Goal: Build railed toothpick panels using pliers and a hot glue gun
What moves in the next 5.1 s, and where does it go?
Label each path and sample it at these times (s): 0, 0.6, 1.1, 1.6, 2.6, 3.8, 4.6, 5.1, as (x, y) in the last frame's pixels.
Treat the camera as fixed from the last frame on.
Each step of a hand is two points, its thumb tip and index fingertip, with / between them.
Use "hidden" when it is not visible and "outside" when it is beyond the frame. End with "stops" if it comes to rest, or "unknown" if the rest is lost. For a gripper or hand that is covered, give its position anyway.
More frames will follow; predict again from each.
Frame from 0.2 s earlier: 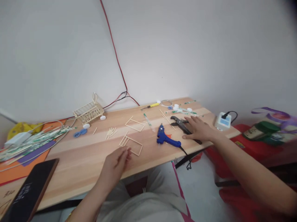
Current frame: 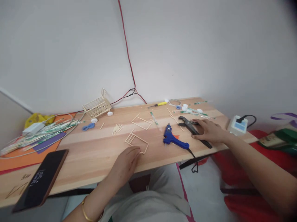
black cutting pliers: (192, 128) (187, 134) (153, 151) (152, 151) (154, 148) (158, 148) (191, 124) (191, 126)
left hand: (138, 156)/(143, 152) (139, 144)/(142, 141) (138, 151)/(144, 153) (138, 153)/(144, 153) (139, 150)/(142, 154) (142, 149)/(145, 157) (141, 148)/(143, 142) (143, 151)/(142, 147)
right hand: (193, 135)/(192, 121) (183, 147)/(176, 133) (160, 160)/(155, 145) (159, 159)/(155, 146) (160, 155)/(166, 151) (162, 160)/(168, 151) (186, 129)/(195, 127) (167, 137)/(163, 135)

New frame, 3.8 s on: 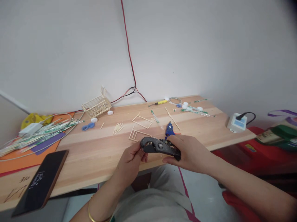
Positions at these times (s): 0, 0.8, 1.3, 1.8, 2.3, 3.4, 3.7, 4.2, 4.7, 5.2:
black cutting pliers: (161, 147) (192, 122) stops
short wooden stick: hidden (143, 147) (145, 150) (140, 141) (137, 134) (136, 136) (136, 137) (136, 137) (137, 136) (137, 135)
left hand: (145, 148)/(148, 156) (145, 147)/(146, 141) (147, 149)/(144, 146) (142, 147)/(136, 149) (132, 149)/(140, 145) (137, 155)/(142, 146) (135, 153)/(140, 150) (137, 154)/(142, 151) stops
right hand: (166, 158)/(171, 149) (188, 127)/(196, 125) (170, 135)/(166, 134) (143, 147)/(144, 150) (138, 132)/(140, 137) (139, 135)/(138, 138) (138, 135)/(137, 138) (138, 135)/(137, 138) (138, 135)/(136, 138) (140, 130)/(139, 131)

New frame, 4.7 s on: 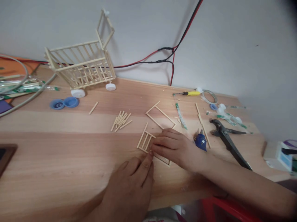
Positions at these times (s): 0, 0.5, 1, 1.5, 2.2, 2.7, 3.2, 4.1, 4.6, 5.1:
short wooden stick: (152, 148) (153, 145) (152, 146) (153, 147) hidden hidden (181, 202) (184, 189) (173, 190) (168, 179)
short wooden stick: (163, 154) (163, 154) (163, 154) (163, 154) (158, 154) (187, 159) (181, 191) (180, 197) (176, 195) hidden
left hand: (147, 177)/(153, 166) (149, 180)/(154, 166) (149, 181)/(154, 168) (145, 176)/(152, 165) (145, 172)/(153, 163) (168, 181)/(171, 171) (196, 195)/(180, 194) (197, 207)/(182, 197) (189, 207)/(174, 200) (170, 187)/(169, 183)
right hand: (158, 152)/(151, 152) (159, 137)/(157, 138) (156, 138)/(156, 140) (156, 142)/(153, 142) (164, 157)/(166, 156) (190, 169)/(189, 172) (184, 199)/(181, 195) (181, 214)/(181, 210) (176, 218)/(172, 217) (171, 189)/(169, 185)

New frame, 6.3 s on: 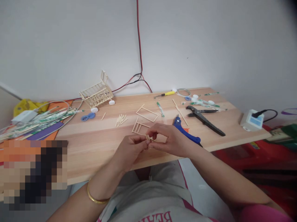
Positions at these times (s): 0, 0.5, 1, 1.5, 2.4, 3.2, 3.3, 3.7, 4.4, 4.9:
short wooden stick: (147, 139) (147, 140) (147, 142) (146, 138) (145, 132) (147, 134) (147, 135) (145, 137) (147, 137) hidden
left hand: (154, 142)/(152, 146) (153, 140)/(150, 145) (153, 143)/(152, 148) (149, 143)/(153, 147) (150, 132)/(151, 135) (153, 133)/(153, 140) (153, 134)/(153, 142) (151, 138)/(153, 144) (152, 141)/(154, 147) (152, 145)/(160, 147)
right hand: (151, 144)/(148, 139) (150, 153)/(146, 139) (151, 150)/(149, 143) (153, 143)/(150, 142) (151, 136)/(152, 138) (154, 142)/(155, 141) (154, 142)/(156, 141) (152, 142)/(153, 144) (151, 144)/(153, 146) (156, 147)/(148, 141)

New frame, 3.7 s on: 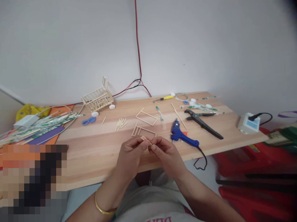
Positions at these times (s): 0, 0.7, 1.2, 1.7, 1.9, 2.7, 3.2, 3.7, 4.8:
short wooden stick: (144, 140) (146, 141) hidden hidden hidden (145, 139) (144, 139) (148, 140) (149, 145)
short wooden stick: (147, 140) (148, 141) hidden hidden hidden (148, 138) (149, 142) (151, 147) hidden
left hand: (150, 141)/(152, 148) (151, 144)/(153, 150) (151, 148)/(159, 150) (150, 148)/(153, 154) (149, 149)/(152, 152) (151, 141)/(154, 140) (149, 138)/(147, 144) (154, 141)/(151, 149) (153, 148)/(152, 158)
right hand: (151, 145)/(152, 148) (150, 147)/(152, 149) (155, 150)/(147, 144) (153, 149)/(146, 141) (152, 149)/(149, 150) (153, 139)/(153, 140) (153, 148)/(152, 144) (154, 151)/(153, 148) (156, 158)/(154, 156)

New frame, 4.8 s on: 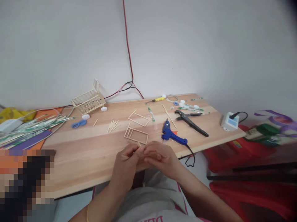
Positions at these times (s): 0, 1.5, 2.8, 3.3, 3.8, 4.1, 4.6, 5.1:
black cutting pliers: (189, 121) (153, 151) (150, 155) (141, 145) (138, 147) (135, 147) (134, 142) (132, 143)
short wooden stick: (140, 146) (141, 149) (140, 153) (131, 144) (128, 147) (125, 145) (124, 143) (123, 141)
left hand: (144, 148)/(143, 158) (138, 155)/(142, 161) (135, 156)/(139, 158) (125, 151)/(129, 155) (123, 154)/(127, 156) (121, 152)/(124, 154) (122, 149)/(124, 151) (121, 147)/(123, 148)
right hand: (147, 158)/(145, 155) (167, 159)/(154, 145) (156, 161)/(157, 153) (148, 153)/(152, 145) (145, 154)/(149, 146) (143, 156)/(149, 144) (141, 147)/(147, 138) (138, 151)/(145, 140)

